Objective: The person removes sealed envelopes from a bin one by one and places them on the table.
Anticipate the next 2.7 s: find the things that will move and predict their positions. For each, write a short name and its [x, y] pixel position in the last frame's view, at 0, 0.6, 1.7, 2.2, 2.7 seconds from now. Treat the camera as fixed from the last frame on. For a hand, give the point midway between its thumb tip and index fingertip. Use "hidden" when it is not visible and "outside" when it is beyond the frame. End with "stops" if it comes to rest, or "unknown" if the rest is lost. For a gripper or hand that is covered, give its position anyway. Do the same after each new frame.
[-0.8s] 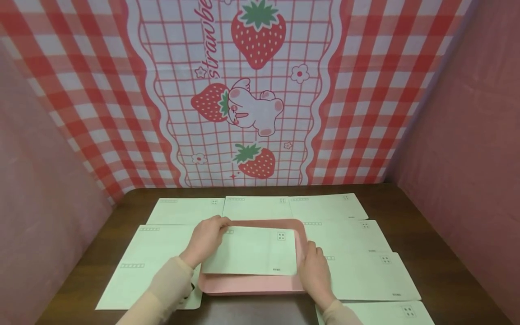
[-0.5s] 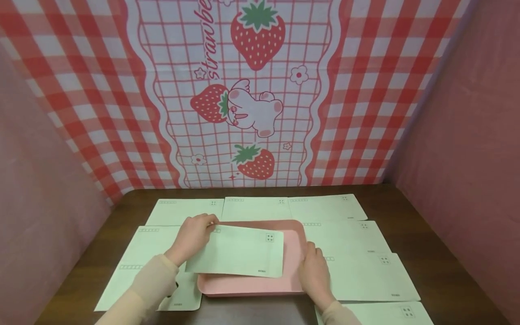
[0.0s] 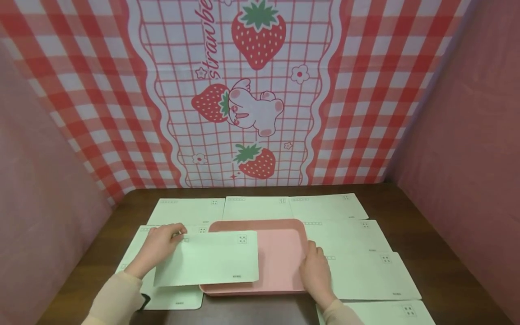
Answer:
pale green envelope: [208, 258] [176, 278] [155, 318] stops
left hand: [191, 233] [160, 248] [131, 305] stops

